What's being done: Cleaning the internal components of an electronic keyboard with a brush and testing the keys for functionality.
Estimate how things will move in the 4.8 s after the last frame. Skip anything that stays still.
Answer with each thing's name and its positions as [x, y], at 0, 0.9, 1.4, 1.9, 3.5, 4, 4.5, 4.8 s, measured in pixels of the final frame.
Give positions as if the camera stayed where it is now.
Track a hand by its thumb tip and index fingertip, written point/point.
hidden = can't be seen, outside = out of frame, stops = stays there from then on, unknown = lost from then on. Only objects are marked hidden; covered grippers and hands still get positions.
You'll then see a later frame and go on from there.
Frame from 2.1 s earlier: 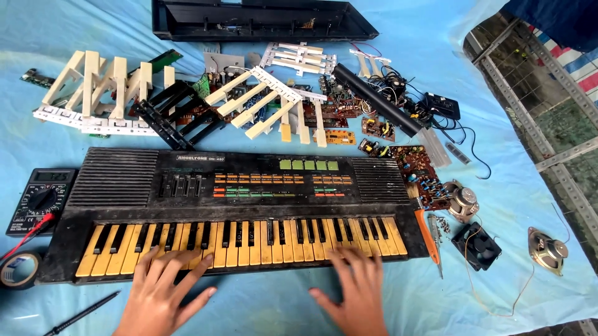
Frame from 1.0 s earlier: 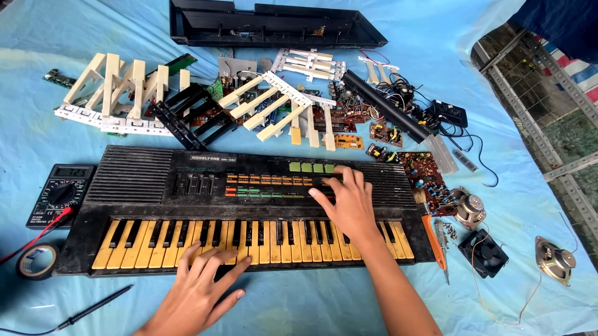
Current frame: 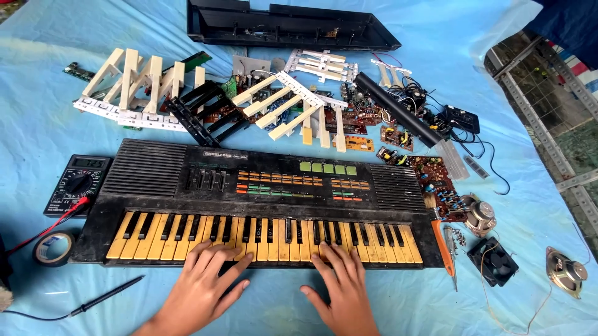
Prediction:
left hand: [248, 284]/[250, 258] [254, 288]/[257, 254] [255, 287]/[257, 254] [255, 287]/[257, 253] [222, 290]/[212, 249] [198, 284]/[177, 241] [193, 281]/[175, 246] [192, 273]/[184, 234]
right hand: [302, 286]/[313, 253] [305, 184]/[321, 163] [310, 186]/[328, 169] [310, 187]/[333, 170] [342, 282]/[360, 251] unknown

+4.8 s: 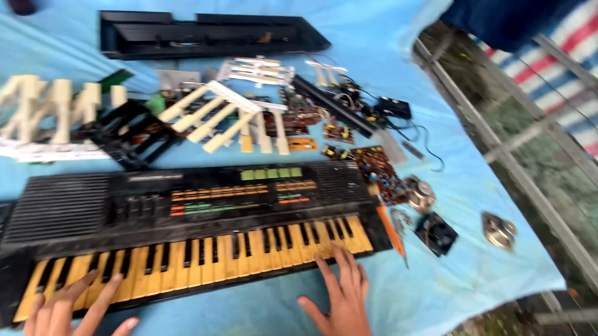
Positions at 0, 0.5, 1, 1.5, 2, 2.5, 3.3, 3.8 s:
orange-handled paintbrush: [386, 220] [384, 215] [368, 182] [29, 198] [26, 151] outside outside [12, 127]
left hand: [134, 315]/[119, 274] [153, 322]/[143, 280] [159, 330]/[146, 290] [135, 304]/[100, 264] [140, 297]/[104, 258] [139, 299]/[107, 261] stops
right hand: [298, 293]/[313, 253] [391, 231]/[396, 224] [368, 200]/[377, 197] [47, 163]/[55, 172] [23, 139]/[25, 145] outside outside/[9, 146] [3, 139]/[17, 147]

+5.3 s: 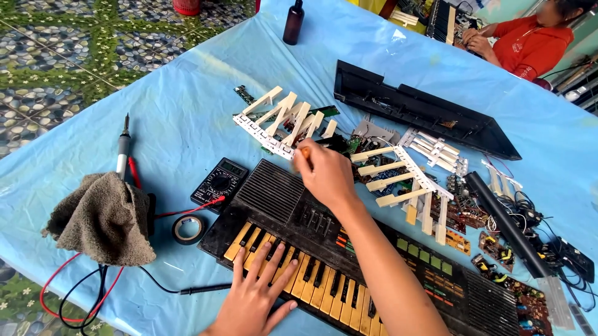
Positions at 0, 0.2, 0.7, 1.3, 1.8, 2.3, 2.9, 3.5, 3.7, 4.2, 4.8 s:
orange-handled paintbrush: [305, 153] [319, 147] [309, 160] hidden hidden hidden [244, 186] [211, 213] [196, 224] [231, 191] [305, 151]
right hand: [295, 155]/[294, 159] [309, 149]/[307, 154] [318, 148]/[318, 155] [271, 139]/[270, 150] [272, 147]/[277, 157] [263, 167]/[264, 170] [258, 159]/[257, 168] [222, 193]/[226, 195] [209, 205]/[207, 207] [237, 191]/[233, 194] [297, 155]/[291, 157]

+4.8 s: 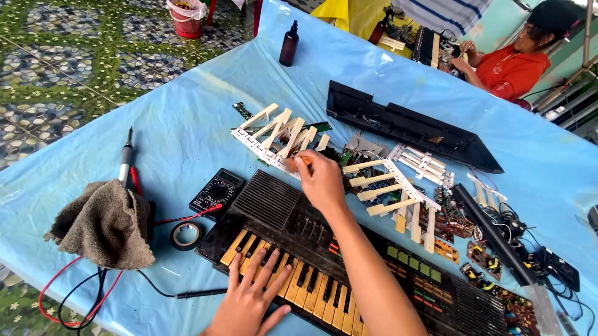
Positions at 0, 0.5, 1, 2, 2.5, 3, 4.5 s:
orange-handled paintbrush: [300, 161] [294, 162] [284, 195] [306, 169] [279, 190] [288, 172] [284, 195]
right hand: [292, 165]/[287, 167] [297, 158]/[292, 160] [306, 173]/[300, 177] [316, 173]/[310, 172] [300, 178]/[295, 180] [304, 164]/[297, 172] [307, 174]/[301, 178]

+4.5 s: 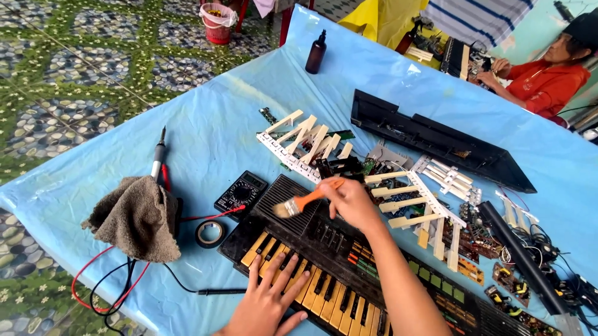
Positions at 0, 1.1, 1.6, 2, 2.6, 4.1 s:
orange-handled paintbrush: [306, 200] [311, 180] [295, 196] [344, 172] [315, 209] [349, 185]
right hand: [329, 180]/[323, 184] [324, 178]/[315, 184] [317, 184]/[309, 185] [341, 174]/[333, 173] [336, 187]/[330, 192] [358, 176]/[355, 179]

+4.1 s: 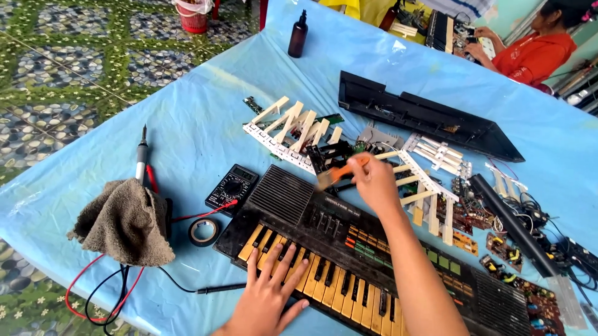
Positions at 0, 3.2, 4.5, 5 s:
orange-handled paintbrush: [341, 172] [314, 206] [325, 200] [325, 202]
left hand: [313, 304]/[310, 260] [310, 273]/[317, 260] [316, 283]/[310, 261] [315, 304]/[316, 265]
right hand: [350, 163]/[346, 165] [318, 205]/[310, 204] [329, 198]/[325, 197] [338, 199]/[328, 199]

